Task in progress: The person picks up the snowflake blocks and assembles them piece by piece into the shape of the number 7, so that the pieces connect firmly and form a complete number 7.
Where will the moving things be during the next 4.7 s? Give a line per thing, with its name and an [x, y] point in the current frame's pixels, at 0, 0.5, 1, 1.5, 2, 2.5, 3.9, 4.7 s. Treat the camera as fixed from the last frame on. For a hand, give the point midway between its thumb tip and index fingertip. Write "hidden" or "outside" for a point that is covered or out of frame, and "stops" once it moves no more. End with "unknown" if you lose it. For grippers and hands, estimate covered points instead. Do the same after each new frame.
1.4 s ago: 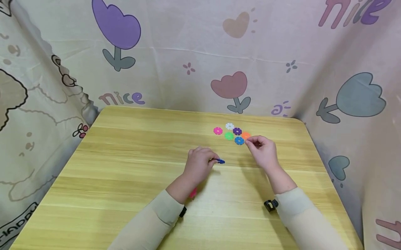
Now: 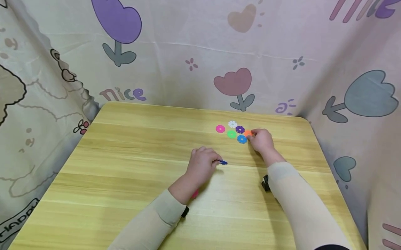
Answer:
orange snowflake block: [248, 134] [249, 133] [248, 134] [241, 145] [237, 154] [232, 159] [228, 160] [225, 161]
right hand: [247, 134] [248, 134] [248, 133] [241, 144] [237, 154] [232, 158] [227, 160] [225, 162]

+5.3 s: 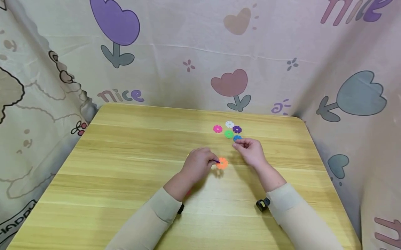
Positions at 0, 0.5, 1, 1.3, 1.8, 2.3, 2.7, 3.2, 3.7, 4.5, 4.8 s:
light blue snowflake block: [237, 139] [237, 139] [238, 139] [237, 138] [238, 138] [237, 141] [232, 149] [232, 156] [229, 158] [227, 161] [226, 159]
right hand: [231, 145] [236, 139] [236, 138] [236, 139] [237, 138] [237, 139] [233, 149] [233, 156] [230, 158] [228, 162] [226, 160]

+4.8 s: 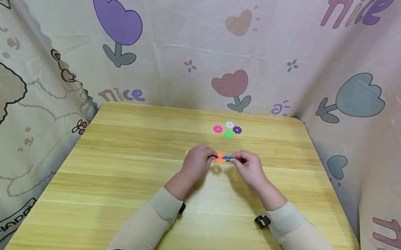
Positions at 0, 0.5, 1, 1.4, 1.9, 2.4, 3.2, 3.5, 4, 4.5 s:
multicolored snowflake block chain: [215, 156] [186, 154] [183, 154] [181, 153] stops
light blue snowflake block: [227, 158] [224, 157] [221, 157] [219, 157] stops
green snowflake block: [229, 135] [229, 135] [229, 135] [229, 135] [229, 135] [229, 133] [230, 136] [229, 141] [229, 146] [229, 155]
right hand: [227, 160] [223, 159] [219, 158] [223, 156] [228, 140] [228, 133] [228, 136] [230, 139] [230, 144] [230, 153]

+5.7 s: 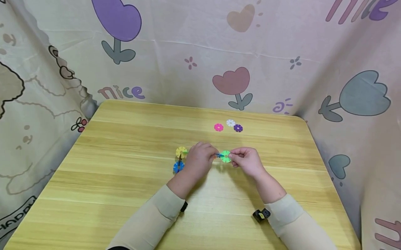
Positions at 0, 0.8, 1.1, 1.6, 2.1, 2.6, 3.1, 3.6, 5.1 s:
purple snowflake block: [238, 128] [238, 128] [238, 128] [238, 128] [238, 128] [238, 128] [237, 127] [239, 127] [235, 143]
right hand: [226, 156] [225, 154] [224, 155] [234, 141] [239, 131] [239, 129] [237, 128] [238, 128] [236, 145]

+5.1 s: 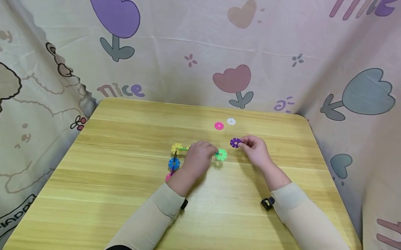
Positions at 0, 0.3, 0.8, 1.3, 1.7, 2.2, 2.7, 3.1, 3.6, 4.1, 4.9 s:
purple snowflake block: [236, 142] [235, 149] [232, 154] [229, 155] [230, 155] [230, 154] [229, 155] [229, 153] [225, 154] stops
right hand: [236, 144] [236, 151] [233, 156] [230, 157] [230, 156] [230, 156] [229, 158] [228, 156] [223, 155] [224, 156] [234, 128]

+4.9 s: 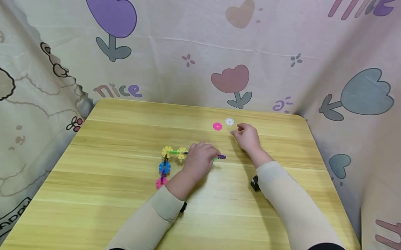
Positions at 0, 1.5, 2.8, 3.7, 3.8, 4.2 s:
white snowflake block: [229, 122] [231, 122] [227, 133] [228, 145] [229, 146] [228, 151]
right hand: [232, 129] [229, 123] [227, 131] [228, 143] [228, 144] [227, 148]

